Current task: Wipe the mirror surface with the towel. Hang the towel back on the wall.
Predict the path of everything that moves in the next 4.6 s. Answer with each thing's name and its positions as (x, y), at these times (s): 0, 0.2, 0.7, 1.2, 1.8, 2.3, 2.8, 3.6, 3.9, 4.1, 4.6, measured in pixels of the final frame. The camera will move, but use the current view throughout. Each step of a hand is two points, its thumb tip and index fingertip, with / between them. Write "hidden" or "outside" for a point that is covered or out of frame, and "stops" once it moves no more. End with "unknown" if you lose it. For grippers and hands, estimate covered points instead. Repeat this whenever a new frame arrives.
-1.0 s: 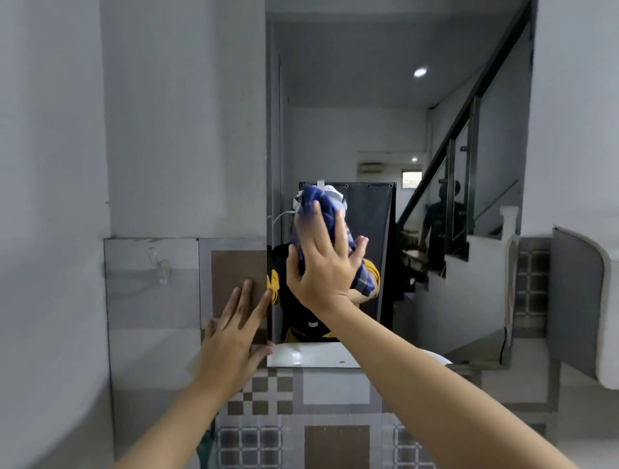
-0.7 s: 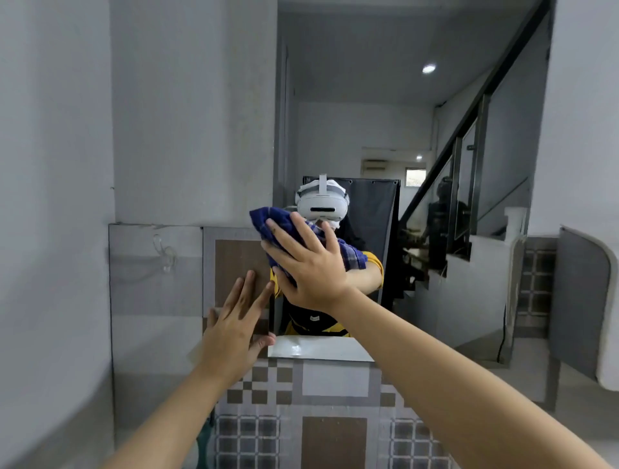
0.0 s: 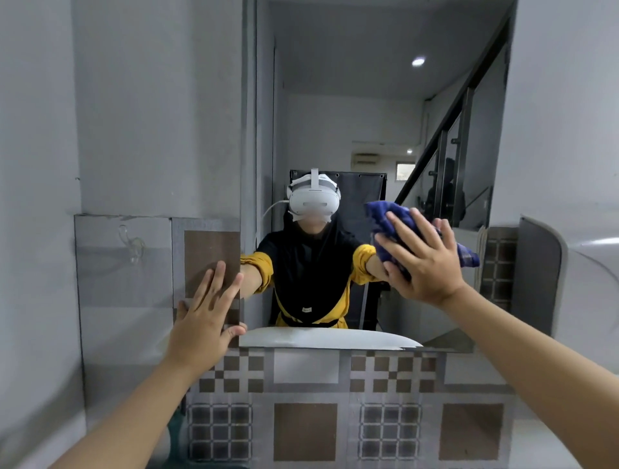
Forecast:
blue plaid towel: (416, 240) (441, 239) (410, 274) (290, 254) (341, 282) (443, 294) (376, 330) (236, 339) (174, 374) (135, 382) (88, 377)
left hand: (244, 330)/(238, 272) (243, 328)/(238, 272) (245, 329)/(239, 272) (251, 333)/(234, 281) (247, 340)/(231, 283) (247, 338)/(231, 283) (233, 333)/(233, 284) (188, 313)/(197, 287) (157, 322)/(173, 305) (117, 321)/(132, 308) (77, 341)/(83, 313)
right hand: (386, 255)/(379, 230) (423, 248)/(429, 225) (386, 263)/(405, 245) (259, 260)/(262, 233) (320, 306)/(305, 284) (423, 306)/(427, 276) (349, 322)/(374, 304) (225, 351)/(225, 316) (170, 355)/(180, 318) (159, 338)/(146, 326) (102, 333)/(103, 315)

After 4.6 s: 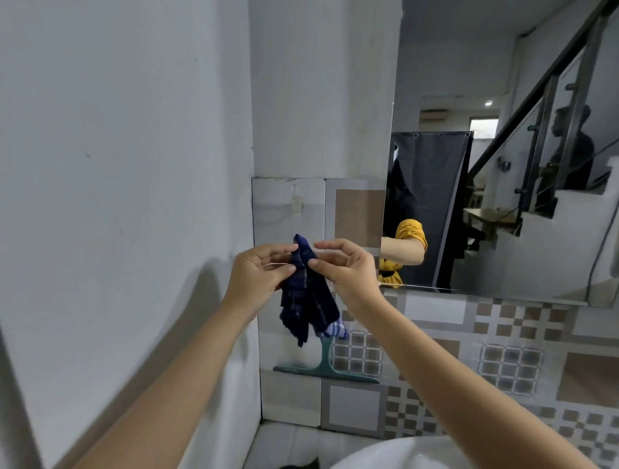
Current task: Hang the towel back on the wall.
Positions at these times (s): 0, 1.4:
blue plaid towel: (308, 292) (297, 231)
left hand: (294, 268)/(299, 248) (269, 200)/(282, 189)
right hand: (311, 263)/(313, 250) (302, 193)/(301, 177)

